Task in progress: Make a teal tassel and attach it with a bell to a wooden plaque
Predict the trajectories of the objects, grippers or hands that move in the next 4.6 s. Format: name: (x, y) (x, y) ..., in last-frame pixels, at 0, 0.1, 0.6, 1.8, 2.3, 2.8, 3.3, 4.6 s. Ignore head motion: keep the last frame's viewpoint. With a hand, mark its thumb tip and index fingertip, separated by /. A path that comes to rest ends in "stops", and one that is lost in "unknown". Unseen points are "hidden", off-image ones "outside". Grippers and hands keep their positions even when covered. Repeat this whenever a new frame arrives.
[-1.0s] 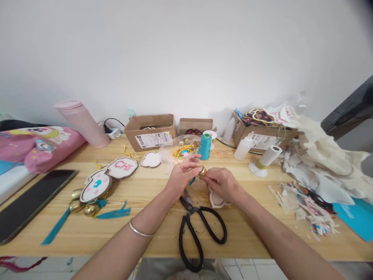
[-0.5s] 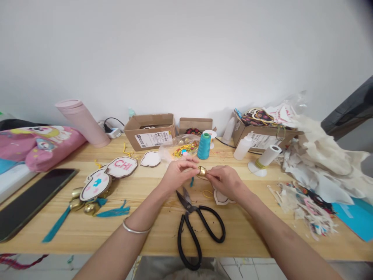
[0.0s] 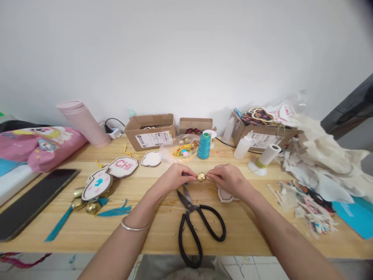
white cloud-shaped wooden plaque: (226, 194) (226, 194) (226, 194) (220, 188) (225, 186) (227, 178) (226, 177) (257, 231)
gold bell: (202, 177) (204, 174) (205, 171) (189, 175) (190, 176) (188, 176) (192, 178) outside
teal tassel: (187, 184) (186, 185) (182, 188) hidden hidden hidden (182, 184) outside
left hand: (196, 179)/(198, 178) (197, 179)/(199, 181) (198, 177)/(197, 183) (203, 177)/(205, 173) (198, 178)/(201, 180) (197, 178)/(201, 181) (195, 166)/(202, 175) (202, 269)/(216, 223)
right hand: (210, 173)/(212, 180) (211, 170)/(214, 177) (213, 166)/(213, 172) (210, 183)/(204, 167) (217, 179)/(212, 166) (222, 167)/(222, 159) (222, 157)/(218, 151) (250, 185)/(250, 187)

